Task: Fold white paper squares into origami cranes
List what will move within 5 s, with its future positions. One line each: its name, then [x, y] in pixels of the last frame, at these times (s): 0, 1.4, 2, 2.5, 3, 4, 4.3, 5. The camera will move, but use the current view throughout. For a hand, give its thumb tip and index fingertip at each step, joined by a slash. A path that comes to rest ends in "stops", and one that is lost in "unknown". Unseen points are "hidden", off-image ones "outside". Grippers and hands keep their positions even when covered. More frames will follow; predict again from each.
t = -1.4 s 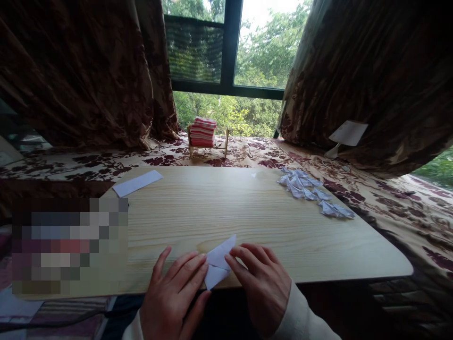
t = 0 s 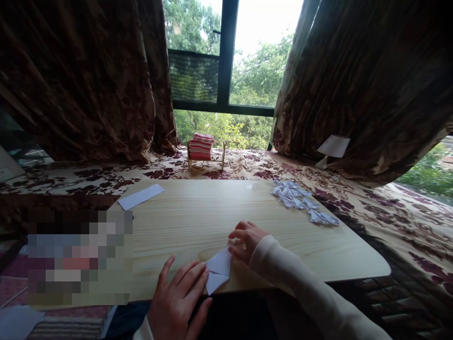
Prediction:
folded white origami paper: [218, 269] [211, 232] [210, 231] [209, 232] [208, 232] [209, 231] [211, 226] [214, 225]
left hand: [206, 294]/[216, 273] [209, 221]/[212, 229] [206, 218]/[212, 224] unknown
right hand: [235, 247]/[229, 239] [215, 223]/[213, 222] [220, 226]/[211, 223] [219, 228]/[212, 224] [216, 227]/[210, 223] [216, 221]/[216, 228] [220, 217]/[219, 225] [220, 217]/[217, 220]

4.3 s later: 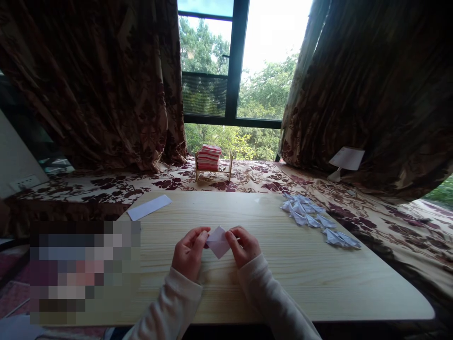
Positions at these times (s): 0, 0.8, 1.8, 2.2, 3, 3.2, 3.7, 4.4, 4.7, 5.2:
folded white origami paper: [218, 243] [221, 243] [226, 244] [225, 245] [223, 249] [223, 250] [224, 252] [218, 237] [218, 241] [216, 244]
left hand: [209, 233]/[211, 231] [213, 242]/[212, 245] [217, 246]/[217, 248] [218, 244]/[222, 243] [216, 243]/[218, 249] [216, 244]/[218, 251] [218, 242]/[218, 251] [213, 235]/[212, 238] [218, 231]/[219, 236] [215, 232]/[217, 231]
right hand: [227, 234]/[226, 242] [228, 234]/[224, 236] [229, 233]/[226, 237] [228, 232]/[226, 235] [225, 235]/[225, 241] [224, 234]/[224, 241] [224, 232]/[225, 243] [224, 232]/[223, 240] [222, 233]/[223, 240] [221, 235]/[219, 234]

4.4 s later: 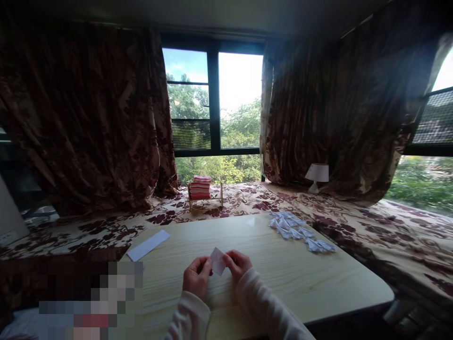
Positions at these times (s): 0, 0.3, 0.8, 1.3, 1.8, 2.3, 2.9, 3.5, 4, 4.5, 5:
folded white origami paper: [218, 262] [218, 265] [217, 270] [218, 266] [218, 264] [220, 271] [220, 260] [221, 261] [222, 261] [224, 261] [224, 269]
right hand: [222, 256]/[223, 264] [221, 257]/[223, 265] [220, 260]/[219, 260] [221, 258]/[221, 262] [223, 258]/[223, 265] [219, 260]/[222, 267] [225, 251]/[224, 251] [223, 252]/[222, 250] [223, 251]/[222, 252] [225, 253]/[224, 258] [221, 254]/[222, 260]

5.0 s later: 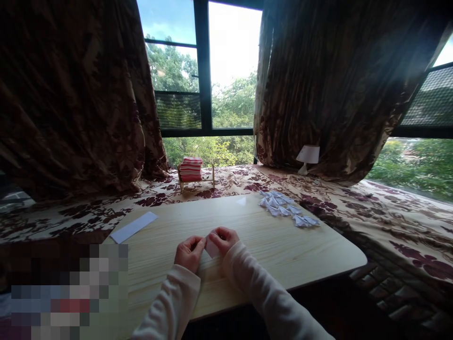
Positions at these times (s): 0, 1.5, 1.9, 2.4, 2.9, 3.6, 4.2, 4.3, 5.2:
folded white origami paper: [212, 246] [204, 233] [205, 246] [205, 250] [210, 236] [210, 240] [213, 245] [215, 247] [203, 236]
left hand: [206, 239]/[206, 244] [194, 232]/[195, 234] [204, 235]/[205, 237] [202, 235]/[203, 236] [200, 233]/[202, 243] [204, 238]/[204, 236] [208, 240]/[209, 240] [210, 240]/[210, 244] [198, 235]/[202, 240]
right hand: [209, 233]/[210, 238] [218, 224]/[215, 231] [210, 236]/[211, 242] [209, 240]/[209, 246] [215, 229]/[216, 235] [211, 233]/[211, 236] [213, 231]/[213, 235] [210, 235]/[211, 240] [222, 224]/[216, 230]

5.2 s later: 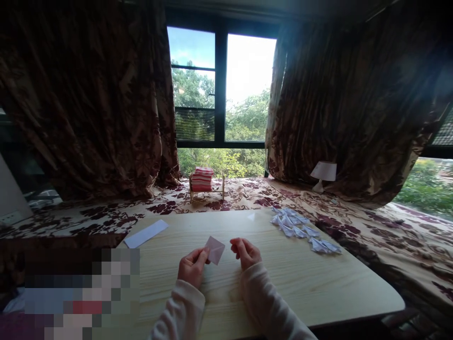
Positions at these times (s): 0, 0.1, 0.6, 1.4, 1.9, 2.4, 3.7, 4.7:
folded white origami paper: [214, 250] [214, 249] [223, 253] [220, 254] [223, 255] [221, 254] [216, 261] [210, 250]
left hand: [210, 249]/[213, 255] [209, 248]/[211, 254] [219, 256]/[218, 269] [223, 262]/[225, 256] [219, 262]/[223, 265] [215, 259]/[216, 245] [214, 253]/[215, 254] [204, 248]/[201, 246]
right hand: [234, 240]/[228, 245] [233, 245]/[229, 243] [229, 246]/[228, 260] [223, 262]/[220, 247] [230, 247]/[223, 253] [228, 248]/[224, 253] [222, 265]/[219, 270] [232, 254]/[231, 252]

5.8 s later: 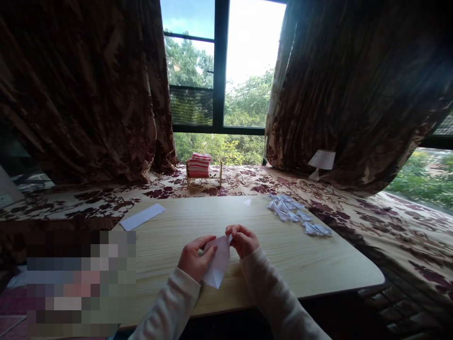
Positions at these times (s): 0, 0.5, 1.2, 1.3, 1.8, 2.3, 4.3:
folded white origami paper: [217, 260] [213, 252] [212, 256] [214, 255] [216, 249] [209, 248] [213, 259]
left hand: [216, 246]/[216, 237] [210, 243]/[208, 233] [208, 249]/[208, 234] [207, 248]/[209, 235] [207, 247]/[211, 233] [212, 256]/[209, 234] unknown
right hand: [232, 236]/[235, 237] [220, 244]/[217, 228] [220, 247]/[214, 236] [220, 245]/[215, 237] [219, 238]/[217, 250] [208, 245]/[206, 258] [220, 256]/[219, 257]

